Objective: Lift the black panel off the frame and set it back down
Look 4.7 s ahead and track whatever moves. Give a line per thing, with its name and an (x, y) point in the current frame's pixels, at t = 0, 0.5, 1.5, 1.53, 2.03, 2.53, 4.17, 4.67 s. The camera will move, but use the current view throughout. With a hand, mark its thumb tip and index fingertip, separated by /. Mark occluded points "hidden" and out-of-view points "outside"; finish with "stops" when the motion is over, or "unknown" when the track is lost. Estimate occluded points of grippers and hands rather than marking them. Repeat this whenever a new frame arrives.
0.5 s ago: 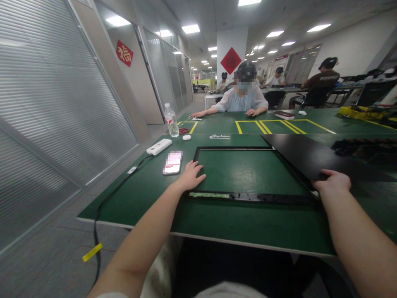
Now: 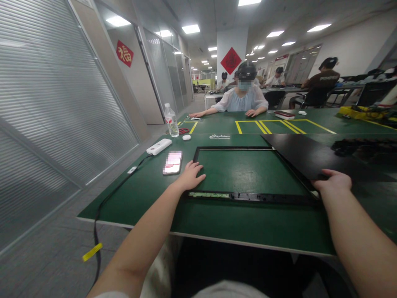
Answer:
flat black panel: hidden hidden (244, 156) (242, 156) (235, 155) (238, 157) (242, 163) (242, 164)
left hand: (205, 175)/(203, 168) (201, 166)/(200, 160) (184, 155)/(184, 151) (184, 155)/(183, 150) (185, 156)/(186, 149) (189, 158)/(192, 150) (198, 163)/(199, 154) (199, 168)/(198, 156)

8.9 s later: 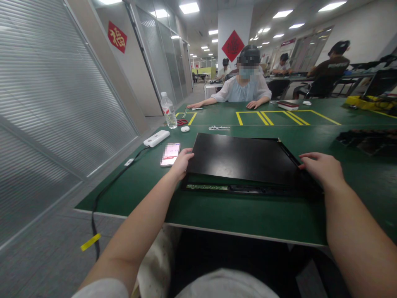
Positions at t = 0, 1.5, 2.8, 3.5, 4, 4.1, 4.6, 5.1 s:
left hand: (195, 156)/(195, 151) (196, 158)/(194, 154) (200, 165)/(194, 164) (201, 167)/(199, 159) (210, 184)/(206, 180) stops
right hand: (304, 162)/(299, 160) (302, 162)/(298, 162) (301, 160)/(298, 161) (302, 161)/(297, 162) (290, 160)/(286, 157) (285, 163)/(280, 156) (281, 166)/(275, 161) (282, 166)/(275, 162)

